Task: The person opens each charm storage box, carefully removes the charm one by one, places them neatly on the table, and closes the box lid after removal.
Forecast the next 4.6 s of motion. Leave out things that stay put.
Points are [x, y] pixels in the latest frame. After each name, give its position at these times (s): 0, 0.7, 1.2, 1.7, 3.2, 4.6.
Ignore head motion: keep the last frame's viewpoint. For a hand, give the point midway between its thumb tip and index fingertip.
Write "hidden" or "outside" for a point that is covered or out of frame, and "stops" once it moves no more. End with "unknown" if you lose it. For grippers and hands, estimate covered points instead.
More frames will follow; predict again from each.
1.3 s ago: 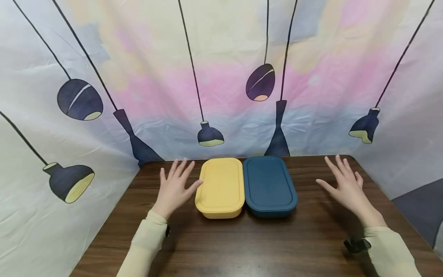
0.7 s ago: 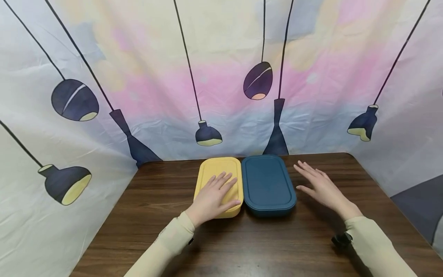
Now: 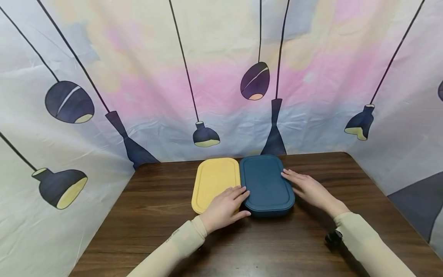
dark teal box lid: [267, 182] [267, 183] [267, 182] [267, 179] [265, 166] [296, 139]
left hand: [244, 203] [245, 204] [246, 204] [246, 197] [243, 182] [258, 134]
right hand: [281, 183] [281, 183] [282, 183] [283, 179] [273, 155] [321, 140]

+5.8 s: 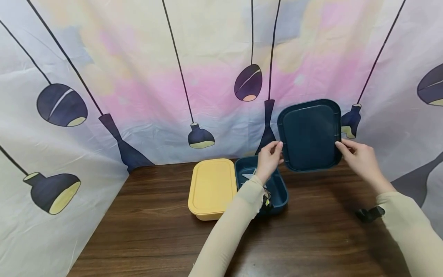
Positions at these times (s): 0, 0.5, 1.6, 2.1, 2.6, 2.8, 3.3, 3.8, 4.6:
dark teal box lid: [309, 136] [322, 142] [327, 171] [326, 180] [328, 186] stops
left hand: [278, 142] [292, 151] [303, 176] [303, 183] [307, 191] [305, 189] [304, 188] [306, 189] [307, 171]
right hand: [334, 142] [345, 145] [346, 174] [346, 182] [347, 187] [348, 187] [346, 186] [346, 188] [336, 162]

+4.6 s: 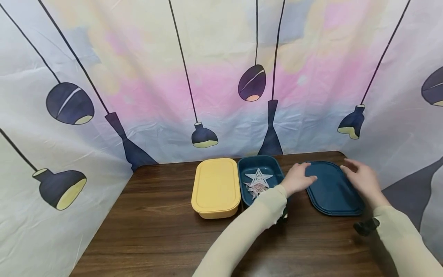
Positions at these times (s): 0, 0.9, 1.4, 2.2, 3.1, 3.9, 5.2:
white five-pointed star charm: [259, 178] [259, 178] [259, 178] [260, 178] [260, 177] [260, 178] [255, 166]
left hand: [310, 171] [264, 157] [258, 169] [249, 183] [247, 185] [247, 184] [245, 159]
right hand: [339, 163] [286, 173] [279, 186] stops

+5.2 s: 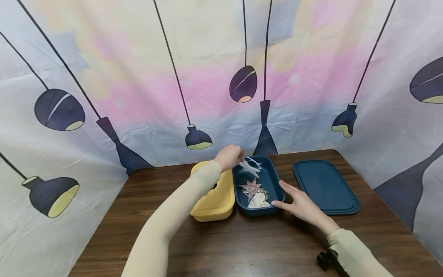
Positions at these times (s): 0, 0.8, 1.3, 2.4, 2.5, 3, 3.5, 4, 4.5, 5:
white five-pointed star charm: [248, 167] [222, 149] [189, 145] [166, 167] [167, 171] [169, 182] [171, 182] [171, 185] stops
left hand: [238, 160] [210, 142] [174, 140] [153, 163] [154, 166] [156, 174] [153, 182] [151, 191] [150, 195] [150, 196]

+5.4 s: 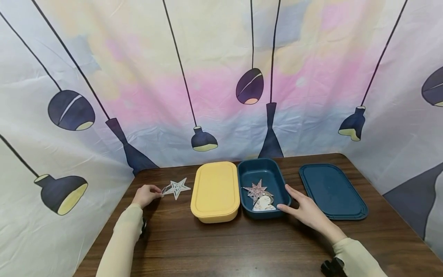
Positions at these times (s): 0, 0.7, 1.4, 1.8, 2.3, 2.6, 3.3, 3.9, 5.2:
left hand: [155, 194] [164, 171] [206, 153] [230, 157] [257, 177] [266, 183] [270, 194] [265, 199] [259, 186]

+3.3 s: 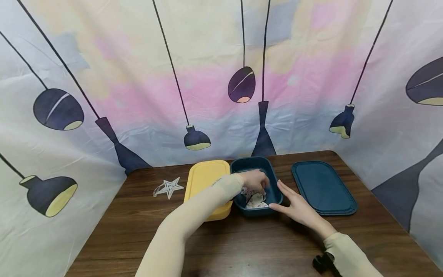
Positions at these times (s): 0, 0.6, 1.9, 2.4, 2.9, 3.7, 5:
round pale wooden charm: [256, 201] [256, 201] [257, 194] [251, 173] [232, 155] [187, 147] [167, 186]
left hand: [263, 192] [258, 197] [252, 184] [244, 164] [224, 146] [177, 139] [155, 180]

